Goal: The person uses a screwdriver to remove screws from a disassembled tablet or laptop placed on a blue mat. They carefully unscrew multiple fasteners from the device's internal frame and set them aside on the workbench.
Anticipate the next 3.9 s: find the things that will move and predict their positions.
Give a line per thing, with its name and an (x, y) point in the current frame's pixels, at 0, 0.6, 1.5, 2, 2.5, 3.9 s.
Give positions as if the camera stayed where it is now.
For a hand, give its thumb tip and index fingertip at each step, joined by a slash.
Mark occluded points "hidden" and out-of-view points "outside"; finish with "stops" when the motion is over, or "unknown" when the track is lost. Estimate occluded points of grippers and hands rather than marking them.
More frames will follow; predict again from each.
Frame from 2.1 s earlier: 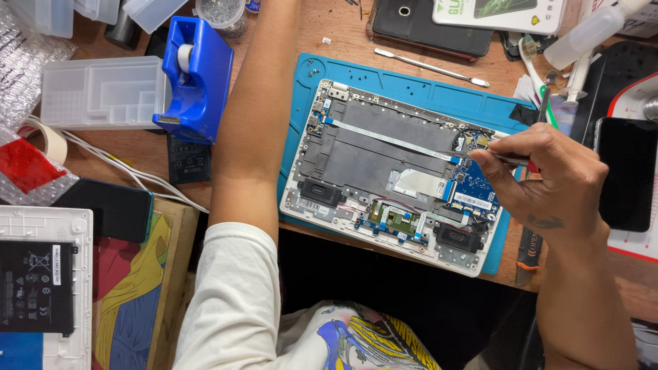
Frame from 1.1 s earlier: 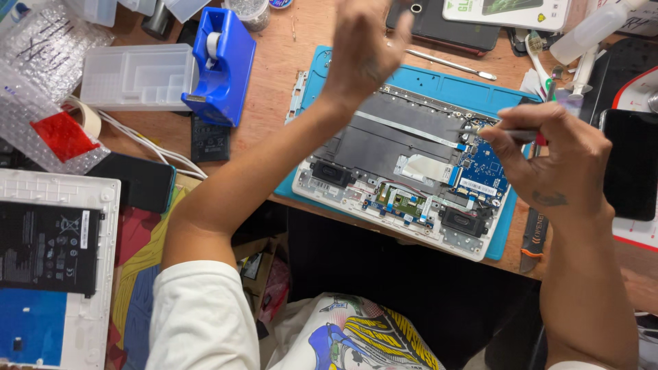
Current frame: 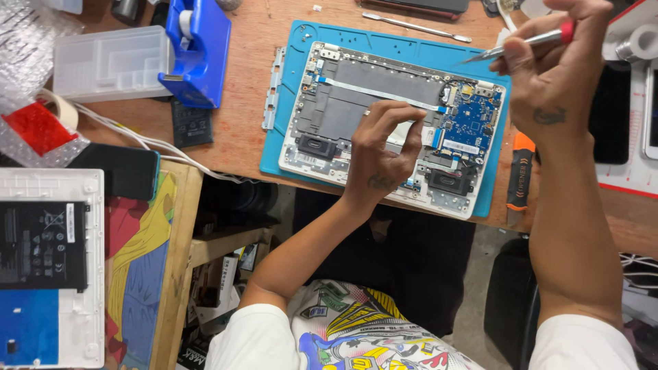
silver precision screwdriver with red cap: (522, 44) (470, 54) (466, 22) (464, 27) (472, 27) (507, 69)
left hand: (420, 126)/(421, 116) (413, 123)/(413, 114) (404, 130)/(401, 123) (387, 131)/(384, 139) (399, 116)/(397, 113) (434, 95)/(434, 88)
right hand: (511, 44)/(545, 23) (468, 54)/(487, 51) (468, 18)/(481, 6) (464, 23)/(478, 9) (473, 22)/(487, 8) (516, 58)/(535, 42)

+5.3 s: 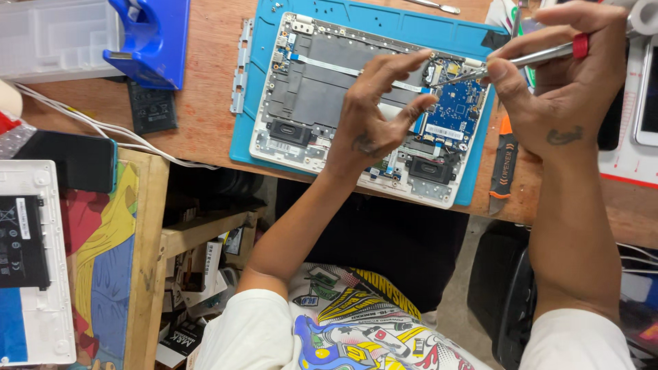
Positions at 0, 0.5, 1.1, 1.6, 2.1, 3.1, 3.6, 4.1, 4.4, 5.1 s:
silver precision screwdriver with red cap: (514, 63) (539, 78) (528, 87) (525, 90) (522, 96) (518, 95) (512, 97) (424, 14) (411, 14) (468, 42)
left hand: (432, 101)/(428, 61) (404, 77)/(418, 62) (406, 80)/(419, 67) (406, 81)/(419, 67) (407, 80)/(420, 68) (405, 80)/(418, 67) (391, 75)/(401, 60) (321, 79)/(330, 64) (321, 77)/(332, 66) (398, 73)/(388, 60)
right hand: (501, 71)/(547, 31) (521, 71)/(549, 45) (516, 82)/(532, 55) (508, 91)/(533, 63) (501, 105)/(534, 74) (511, 82)/(527, 77) (493, 100)/(526, 88) (417, 20)/(434, 13) (404, 17)/(414, 12) (467, 46)/(499, 30)

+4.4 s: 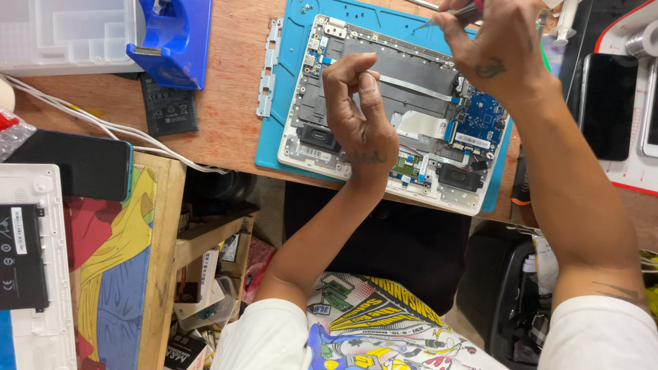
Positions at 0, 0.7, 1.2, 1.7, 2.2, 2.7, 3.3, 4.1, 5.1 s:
silver precision screwdriver with red cap: (452, 16) (514, 49) (521, 55) (523, 62) (521, 65) (541, 65) (573, 59) (563, 67) (559, 70)
left hand: (366, 78)/(378, 67) (441, 77)/(431, 63) (437, 79)/(436, 69) (441, 86)/(440, 77) (442, 89)/(442, 82) (455, 100)/(457, 67) (446, 87)/(450, 64) (446, 88)/(453, 66) (445, 85)/(454, 69)
right hand: (445, 20)/(456, 15) (514, 52)/(548, 38) (517, 60)/(553, 42) (516, 67)/(554, 47) (509, 70)/(551, 49) (525, 71)/(565, 53) (562, 65)/(585, 54) (544, 70)/(577, 57) (553, 67)/(566, 59)

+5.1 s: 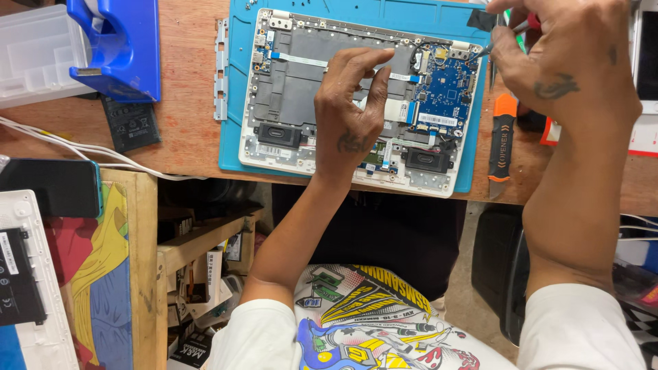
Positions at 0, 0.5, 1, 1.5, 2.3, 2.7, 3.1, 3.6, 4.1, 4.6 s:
silver precision screwdriver with red cap: (507, 38) (500, 41) (502, 43) (502, 39) (390, 10) (421, 10) (444, 32) (445, 36) (458, 44) (464, 59)
left hand: (388, 71)/(392, 53) (384, 69)/(390, 54) (383, 69)/(388, 56) (382, 69)/(387, 55) (323, 69)/(326, 58) (353, 61)/(350, 44) (371, 67)/(364, 38) (372, 66)/(371, 53) (379, 72)/(380, 59) (390, 82)/(395, 70)
right hand: (500, 36)/(513, 26) (500, 33)/(512, 25) (501, 30)/(514, 24) (516, 29)/(516, 26) (394, 12)/(403, 7) (433, 10)/(438, 12) (459, 18)/(466, 24) (461, 21)/(469, 24) (465, 36)/(478, 35) (459, 60)/(479, 47)

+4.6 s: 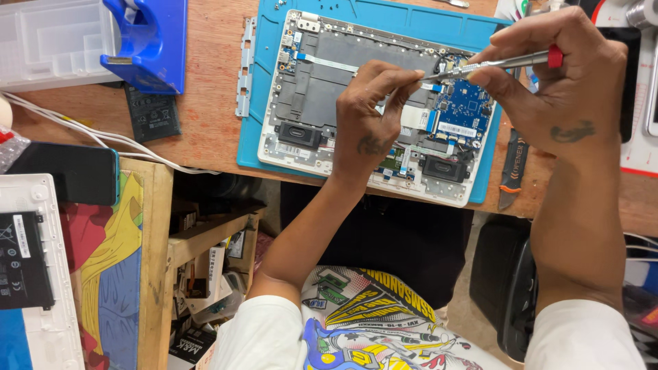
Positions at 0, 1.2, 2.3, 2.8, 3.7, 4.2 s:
silver precision screwdriver with red cap: (496, 66) (537, 142) (524, 133) (527, 138) (523, 140) (621, 94)
left hand: (417, 84)/(423, 72) (423, 82)/(424, 58) (421, 78)/(426, 61) (421, 77)/(427, 61) (416, 79)/(424, 59) (378, 76)/(391, 63)
right hand: (491, 66)/(512, 54) (522, 136)/(546, 123) (512, 132)/(529, 112) (511, 136)/(533, 115) (505, 142)/(531, 127) (581, 104)/(610, 86)

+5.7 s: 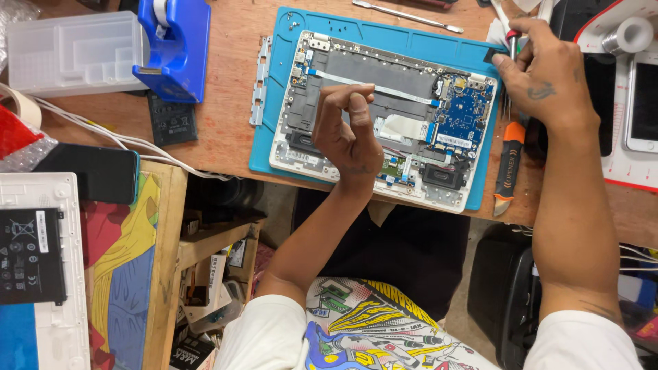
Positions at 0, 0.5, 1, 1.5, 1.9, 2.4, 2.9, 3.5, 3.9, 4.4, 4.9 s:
left hand: (356, 96)/(369, 91) (357, 96)/(369, 92) (358, 97)/(370, 93) (356, 97)/(369, 94) (356, 96)/(369, 93) (401, 96)/(412, 88) outside (456, 27)/(456, 25) (423, 29)/(424, 19) (439, 22)/(419, 43) (450, 17)/(444, 24)
right hand: (500, 64)/(516, 36) (497, 64)/(513, 36) (495, 67)/(511, 38) (492, 71)/(508, 39) (492, 68)/(508, 39) (490, 73)/(511, 34) (494, 70)/(511, 41) (505, 58)/(520, 53) (501, 58)/(516, 61) (501, 56)/(514, 38) (498, 57)/(511, 37)

